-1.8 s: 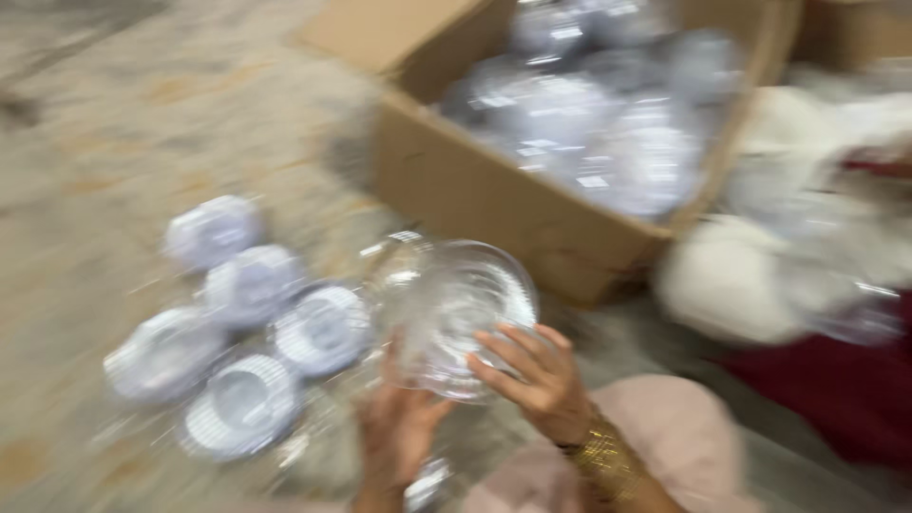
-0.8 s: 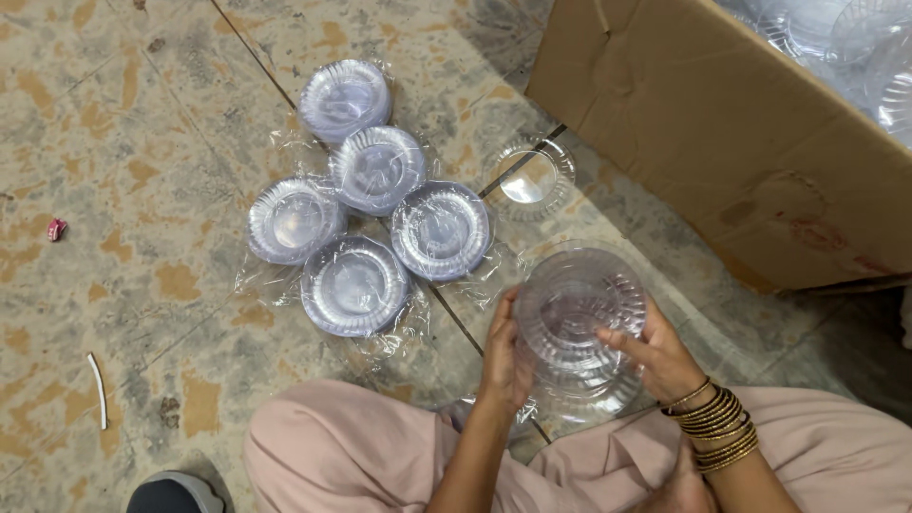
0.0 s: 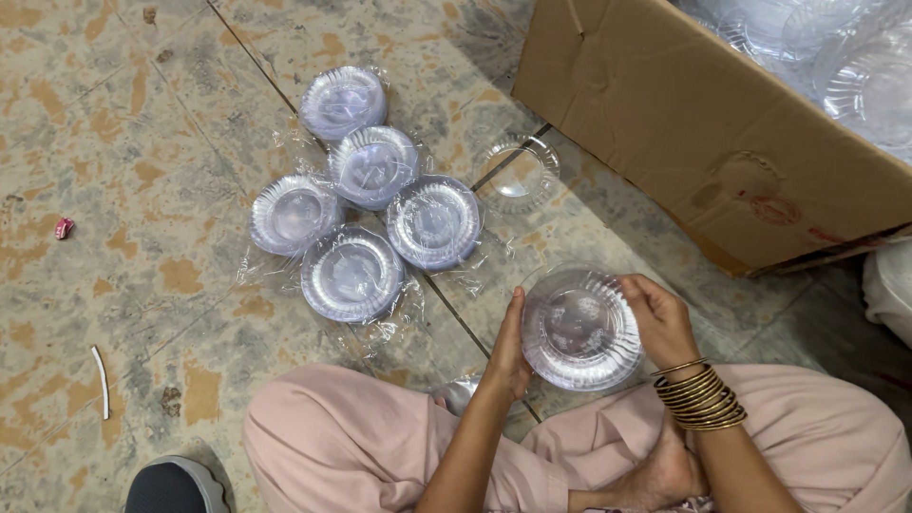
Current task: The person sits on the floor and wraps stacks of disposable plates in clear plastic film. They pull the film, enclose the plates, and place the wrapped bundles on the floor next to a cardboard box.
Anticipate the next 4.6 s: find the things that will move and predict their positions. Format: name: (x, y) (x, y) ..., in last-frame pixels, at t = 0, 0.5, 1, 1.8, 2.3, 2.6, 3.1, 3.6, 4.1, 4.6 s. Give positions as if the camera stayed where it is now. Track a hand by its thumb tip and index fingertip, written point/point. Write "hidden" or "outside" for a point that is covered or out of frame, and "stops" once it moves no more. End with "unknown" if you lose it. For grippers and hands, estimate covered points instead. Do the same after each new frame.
stack of clear plastic plates: (580, 328) (562, 308) (554, 305) (482, 285) (543, 305) (498, 287) (496, 282) (552, 301) (557, 299) (543, 299)
left hand: (511, 290)/(528, 295) (490, 287)/(517, 284) (487, 287)/(508, 284) (471, 284)/(456, 271) (509, 289)/(498, 273) (473, 283)/(460, 268) (446, 282)/(452, 272) (498, 285)/(509, 278) (510, 286)/(514, 282) (486, 284)/(506, 277)
right hand: (626, 280)/(612, 280) (622, 297)/(621, 289) (661, 278)/(660, 259) (711, 280)/(714, 262) (633, 287)/(632, 275) (685, 272)/(694, 267) (682, 288)/(682, 277) (606, 301)/(608, 285) (612, 299)/(619, 274) (681, 274)/(692, 261)

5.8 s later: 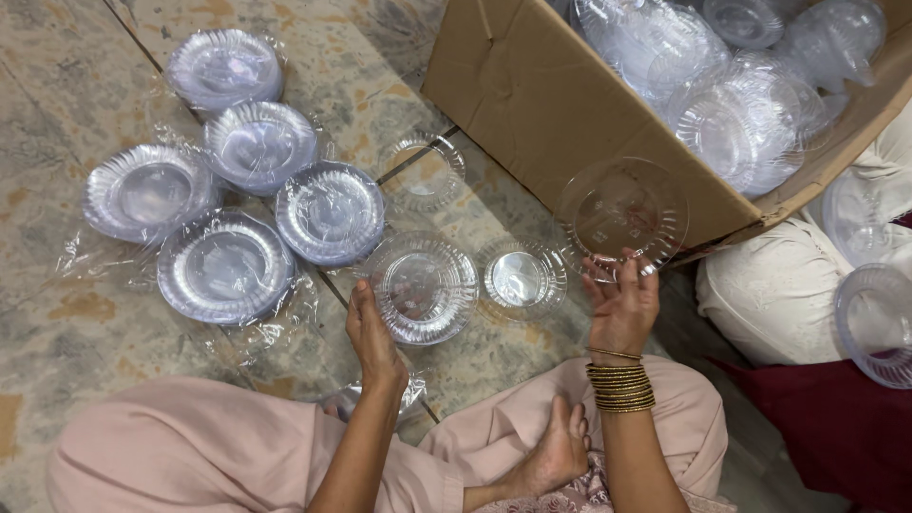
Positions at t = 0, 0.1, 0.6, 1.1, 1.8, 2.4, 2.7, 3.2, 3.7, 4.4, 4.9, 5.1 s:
stack of clear plastic plates: (422, 288) (424, 289) (406, 283) (464, 300) (428, 290) (434, 287) (453, 295) (429, 295) (400, 283) (458, 299) (410, 287) (398, 283)
left hand: (361, 283)/(380, 276) (361, 283)/(382, 276) (342, 287)/(353, 273) (395, 277)/(416, 273) (365, 282)/(388, 272) (368, 281)/(395, 271) (395, 281)/(419, 274) (370, 282)/(393, 272) (333, 286)/(357, 272) (398, 279)/(421, 272) (350, 284)/(373, 271) (335, 291)/(371, 274)
right hand: (627, 265)/(627, 253) (636, 265)/(626, 254) (581, 293)/(575, 301) (517, 289)/(517, 276) (577, 277)/(584, 272) (564, 293)/(583, 265) (505, 298)/(507, 284) (561, 282)/(569, 274) (590, 277)/(600, 271) (506, 304)/(509, 292) (562, 280)/(572, 270) (570, 279)/(580, 269)

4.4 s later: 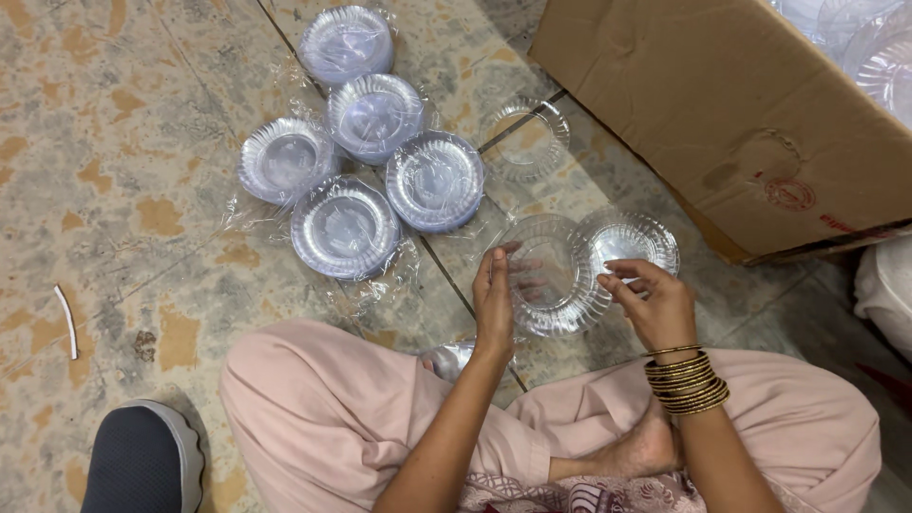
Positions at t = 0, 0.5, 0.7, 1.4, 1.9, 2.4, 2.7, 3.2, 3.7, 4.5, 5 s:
stack of clear plastic plates: (551, 274) (505, 257) (493, 253) (558, 262) (504, 250) (506, 250) (628, 253) stops
single clear plastic plate: hidden hidden hidden hidden hidden hidden (524, 259) (573, 290) (560, 298) (514, 99) (512, 96)
left hand: (495, 248)/(517, 243) (449, 251)/(469, 239) (434, 256)/(467, 243) (501, 250)/(528, 241) (452, 252)/(474, 237) (447, 251)/(471, 236) (469, 247)/(495, 234) (520, 252)/(549, 243) (506, 242)/(534, 235) (469, 244)/(483, 238) (486, 251)/(498, 248)
right hand: (607, 282)/(610, 269) (675, 260)/(688, 250) (685, 259)/(698, 249) (614, 275)/(618, 266) (685, 259)/(687, 253) (705, 260)/(710, 256) (679, 269)/(698, 245) (620, 284)/(609, 273) (601, 288)/(592, 278) (496, 138)/(508, 120) outside

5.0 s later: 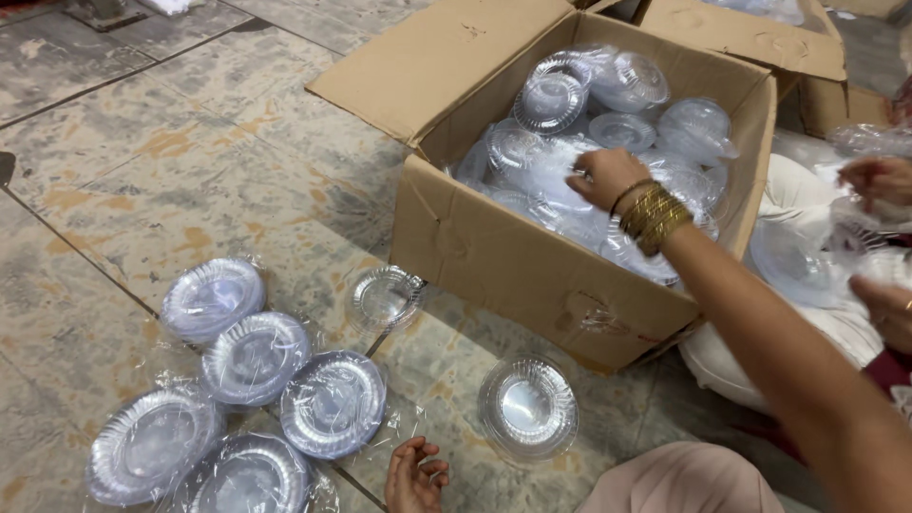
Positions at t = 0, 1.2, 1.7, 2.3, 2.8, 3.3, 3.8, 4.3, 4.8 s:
stack of clear plastic plates: hidden (665, 192) (616, 260) (506, 415) (466, 461) (454, 454) (424, 446) (448, 445) (470, 446)
left hand: (406, 444)/(417, 435) (416, 454)/(430, 445) (427, 435)/(441, 428) (373, 471)/(444, 399) (396, 469)/(417, 408) (399, 453)/(399, 415) (373, 460)/(381, 442) (391, 452)/(392, 429) (423, 445)/(422, 427)
right hand: (561, 190)/(579, 182) (630, 230)/(646, 177) unknown

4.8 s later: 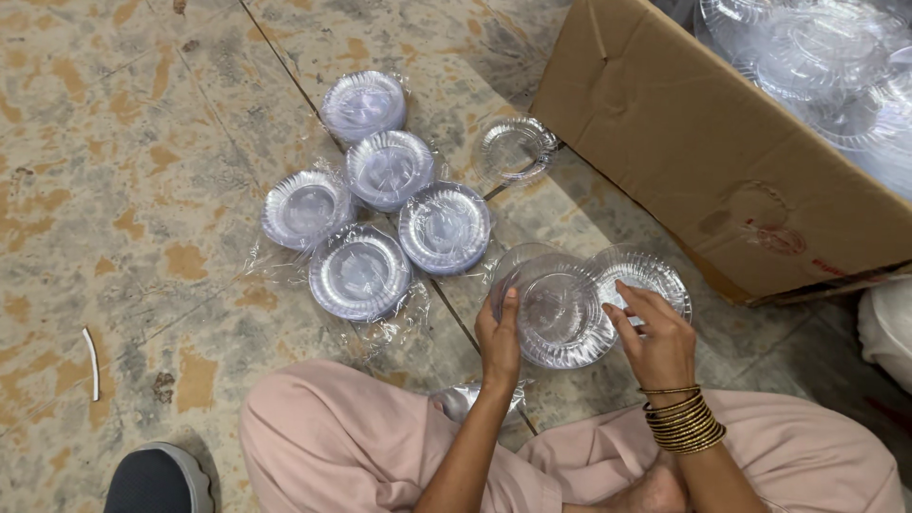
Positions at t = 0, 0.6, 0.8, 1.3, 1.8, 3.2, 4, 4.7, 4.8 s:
stack of clear plastic plates: (554, 308) (521, 303) (516, 302) (508, 298) (549, 312) (527, 303) (508, 299) (529, 303) (542, 308)
left hand: (511, 290)/(513, 278) (468, 286)/(476, 279) (460, 285)/(472, 277) (455, 286)/(467, 279) (496, 288)/(509, 277) (472, 287)/(491, 275) (457, 285)/(473, 272) (473, 284)/(498, 271) (485, 285)/(510, 273)
right hand: (609, 308)/(619, 283) (697, 288)/(712, 273) (703, 281)/(719, 270) (698, 306)/(724, 278) (607, 316)/(609, 305) (676, 300)/(686, 275) (674, 294)/(691, 280) (667, 296)/(680, 276) (633, 303)/(632, 289)

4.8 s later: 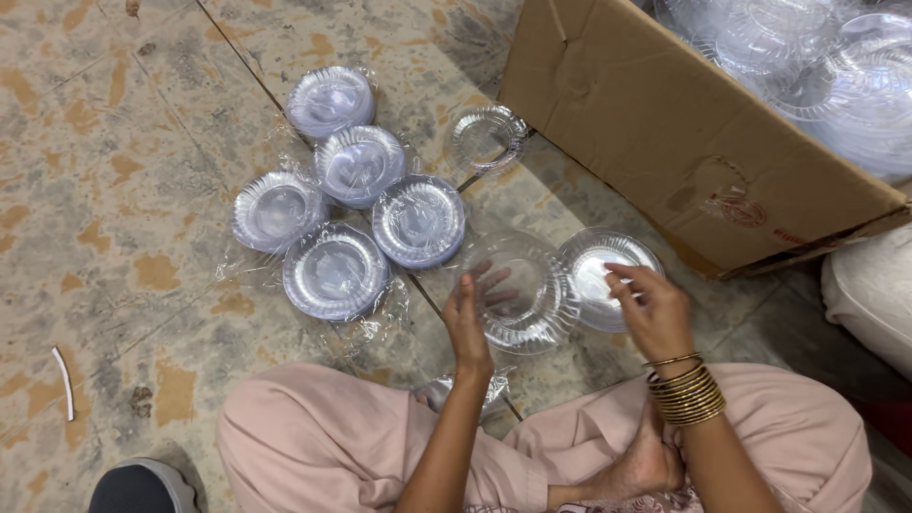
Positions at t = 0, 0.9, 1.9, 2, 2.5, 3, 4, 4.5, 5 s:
stack of clear plastic plates: (520, 294) (478, 281) (534, 296) (536, 296) (478, 278) (538, 303) (519, 299) hidden hidden
left hand: (462, 275)/(488, 261) (426, 278)/(448, 262) (486, 276)/(507, 267) (486, 276)/(504, 267) (427, 279)/(456, 261) (491, 278)/(515, 270) (444, 277)/(490, 269) (491, 275)/(511, 266) (545, 280)/(528, 269)
right hand: (610, 283)/(608, 269) (666, 262)/(683, 249) (586, 300)/(590, 281) (595, 298)/(596, 289) (671, 267)/(675, 257) (590, 297)/(588, 286) (638, 269)/(642, 252) (664, 282)/(687, 257) (598, 279)/(620, 246)

